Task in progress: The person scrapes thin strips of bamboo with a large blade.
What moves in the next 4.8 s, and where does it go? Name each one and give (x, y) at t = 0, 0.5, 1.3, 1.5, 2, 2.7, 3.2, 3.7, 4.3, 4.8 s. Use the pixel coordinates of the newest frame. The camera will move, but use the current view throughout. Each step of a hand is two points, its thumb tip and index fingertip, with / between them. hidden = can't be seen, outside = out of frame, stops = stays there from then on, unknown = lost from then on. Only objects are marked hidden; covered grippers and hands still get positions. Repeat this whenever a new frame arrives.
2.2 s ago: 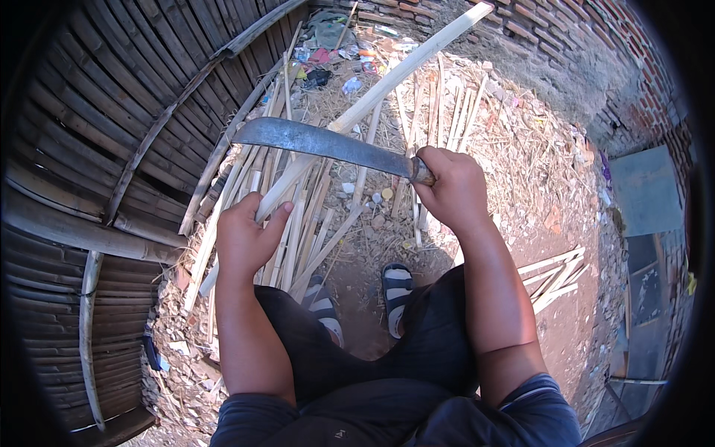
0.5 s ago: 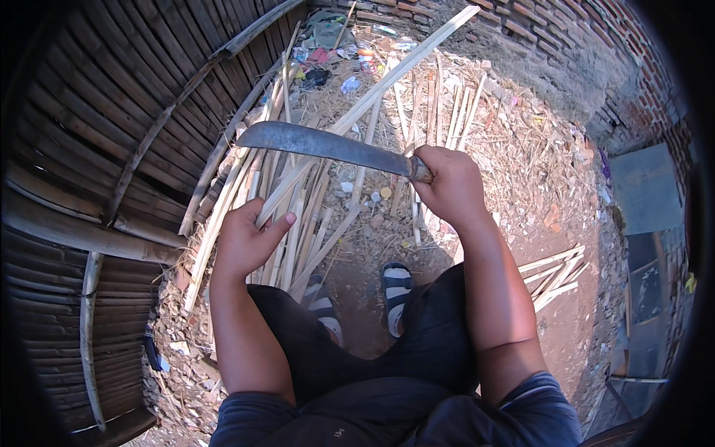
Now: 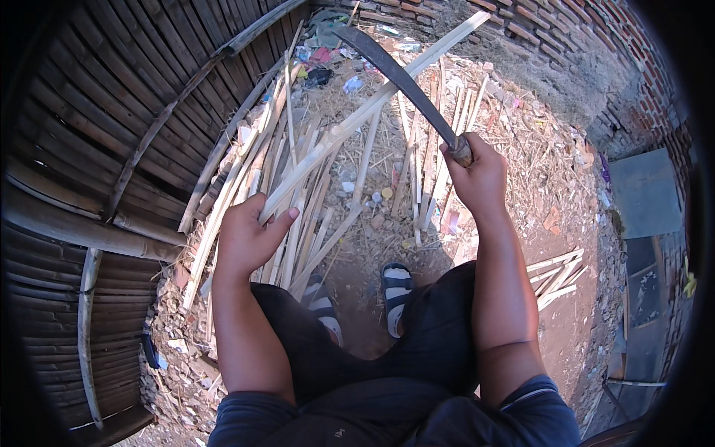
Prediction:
machete with wooden handle: (410, 88) (423, 85) (378, 113) (340, 171) (345, 152) (335, 173) (348, 150) (370, 120) (345, 145) (349, 146)
long pale bamboo strip: (338, 133) (341, 145) (349, 140) (341, 145) (339, 134) (327, 130) (324, 125) (326, 126) (331, 122) (334, 123)
right hand: (444, 154)/(454, 149) (448, 149)/(458, 146) (430, 165)/(439, 154) (418, 179)/(424, 168) (421, 178)/(425, 163) (417, 188)/(417, 170) (425, 180)/(426, 164) (432, 168)/(438, 156) (424, 178)/(425, 163) (426, 180)/(426, 162)

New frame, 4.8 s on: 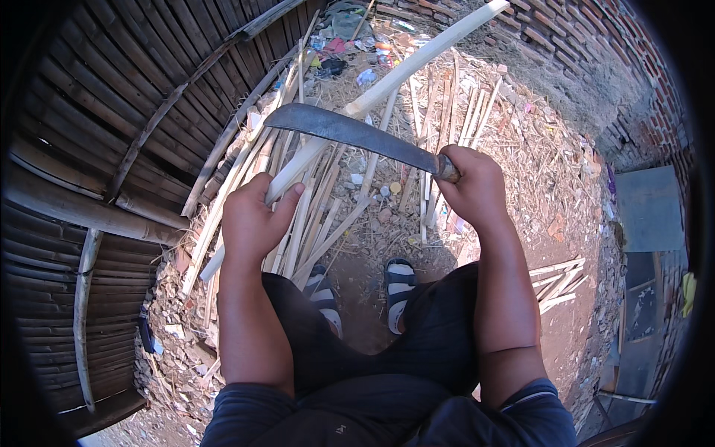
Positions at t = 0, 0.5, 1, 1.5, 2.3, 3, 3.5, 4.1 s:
machete with wooden handle: (364, 136) (391, 115) (375, 128) (381, 127) (408, 101) (402, 120) (399, 126) (397, 124)
long pale bamboo strip: (351, 112) (344, 115) (349, 117) (344, 117) (332, 103) (324, 105) stops
left hand: (300, 188)/(275, 199) (299, 188)/(274, 199) (298, 187)/(274, 196) (294, 184)/(268, 192) (289, 178)/(258, 189) (283, 177)/(253, 187) stops
right hand: (440, 176)/(442, 158) (454, 165)/(460, 154) (448, 167)/(453, 154) (447, 170)/(453, 159) (460, 160)/(470, 152) (456, 170)/(466, 162) (453, 175)/(465, 167) (449, 179)/(459, 170)

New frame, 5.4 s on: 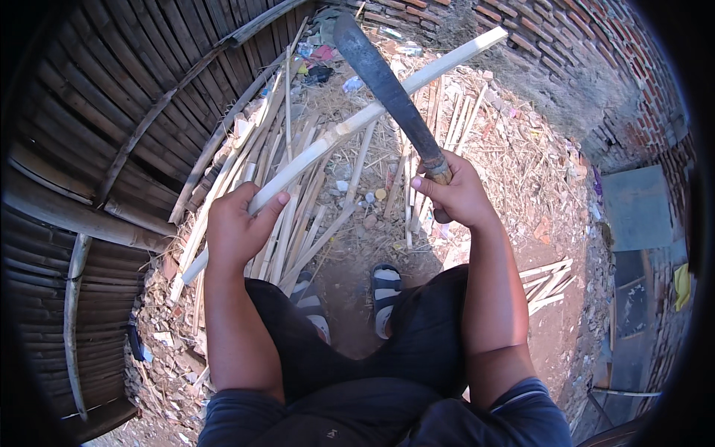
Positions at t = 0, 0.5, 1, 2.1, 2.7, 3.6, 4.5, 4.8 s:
machete with wooden handle: (401, 108) (401, 106) (383, 114) (364, 127) (383, 117) (374, 122) (351, 141) (375, 127)
left hand: (286, 197)/(260, 209) (285, 204)/(268, 222) (291, 203)/(272, 224) (304, 211)/(280, 218) (308, 213)/(281, 220) (311, 213)/(282, 220) (301, 199)/(288, 207) (299, 196)/(289, 207)
right hand: (411, 182)/(419, 172) (413, 184)/(422, 176) (407, 190)/(413, 177) (393, 202)/(397, 188) (404, 195)/(407, 181) (400, 204)/(399, 186) (392, 215)/(397, 199) (408, 204)/(416, 187)

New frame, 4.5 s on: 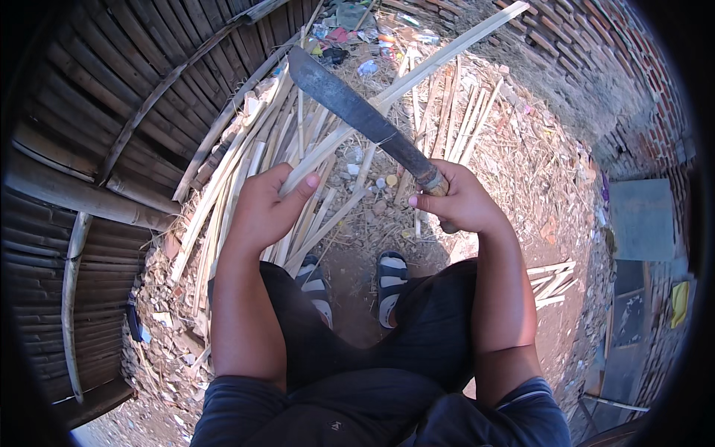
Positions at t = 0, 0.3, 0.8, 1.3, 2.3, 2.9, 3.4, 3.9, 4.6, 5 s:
machete with wooden handle: (371, 123) (397, 110) (387, 108) (404, 118) (389, 120) (384, 113) (374, 119) (353, 134) (419, 85) (438, 76)
long pale bamboo strip: (373, 110) (370, 110) (347, 103) (323, 93) (299, 82) (318, 81) (355, 95) (357, 108) stops
left hand: (317, 179)/(301, 188) (315, 176)/(302, 187) (279, 161)/(280, 189) (273, 156)/(267, 186) (273, 147)/(256, 175) (282, 153)/(264, 174) (305, 165)/(281, 182) (313, 172)/(286, 184) (309, 175)/(287, 186) (312, 179)/(291, 185)
right hand: (410, 202)/(415, 186) (427, 192)/(435, 175) (445, 175)/(457, 161) (465, 164)/(479, 148) (463, 144)/(473, 141) (451, 142)/(464, 142) (443, 150)/(453, 138) (427, 162)/(437, 143) (443, 145)/(467, 137) (444, 144)/(446, 143)

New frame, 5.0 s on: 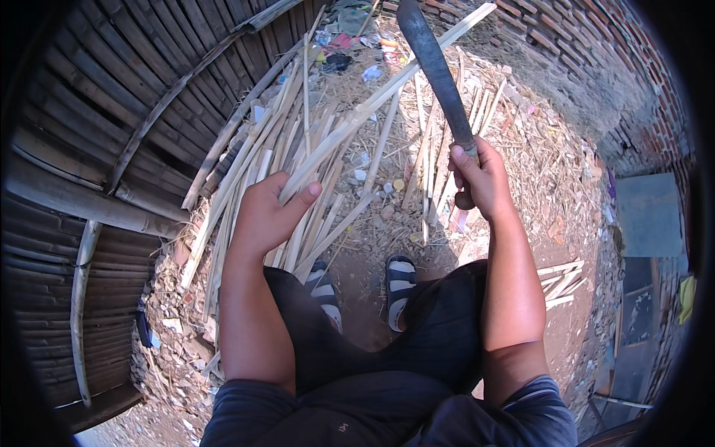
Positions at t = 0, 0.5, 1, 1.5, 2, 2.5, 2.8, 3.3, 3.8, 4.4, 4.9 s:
machete with wooden handle: (440, 80) (427, 89) (430, 89) (448, 84) (437, 93) (463, 82) (450, 85) (455, 80) (430, 92) (420, 98) (411, 111)
long pale bamboo strip: (361, 114) (355, 111) (356, 113) (368, 117) (369, 123) (372, 124) (374, 123) (371, 115) (365, 115) (361, 111) (367, 113)
left hand: (320, 186)/(299, 192) (322, 199)/(298, 199) (318, 202)/(301, 193) (322, 211)/(300, 206) (320, 214)/(298, 210) (323, 215)/(303, 210) (325, 218)/(304, 213) (323, 214)/(296, 213) (320, 209)/(304, 199) stops
right hand: (449, 148)/(451, 146) (422, 168)/(434, 161) (425, 168)/(435, 164) (438, 167)/(450, 163) (444, 173)/(455, 169) (454, 167)/(465, 162) (451, 172)/(462, 168) (448, 176)/(461, 169) (443, 182)/(449, 170) (443, 181)/(445, 161) (438, 188)/(441, 174)

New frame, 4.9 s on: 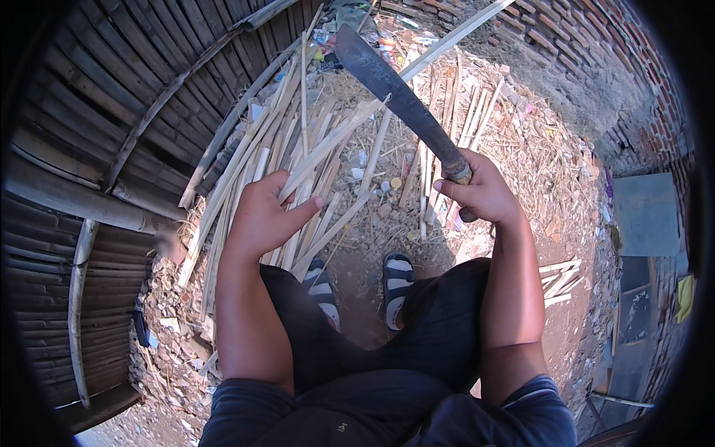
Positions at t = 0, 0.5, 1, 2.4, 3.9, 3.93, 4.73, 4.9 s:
machete with wooden handle: (409, 108) (400, 113) (401, 111) (387, 121) (478, 77) (480, 77) (514, 75) (522, 76)
long pale bamboo strip: (365, 111) (367, 112) (365, 111) (349, 106) (422, 137) (421, 137) (432, 136) (435, 135)
left hand: (319, 202)/(300, 191) (320, 206)/(299, 198) (322, 202)/(297, 197) (316, 196)/(296, 189) (336, 201)/(325, 163) (336, 201)/(326, 163) (343, 206)/(342, 172) (339, 196)/(338, 170)
right hand: (436, 185)/(439, 171) (432, 188)/(444, 179) (433, 191)/(435, 179) (427, 187)/(432, 173) (433, 126)/(438, 120) (434, 126)/(439, 120) (454, 113)/(457, 108) (463, 112)/(462, 109)

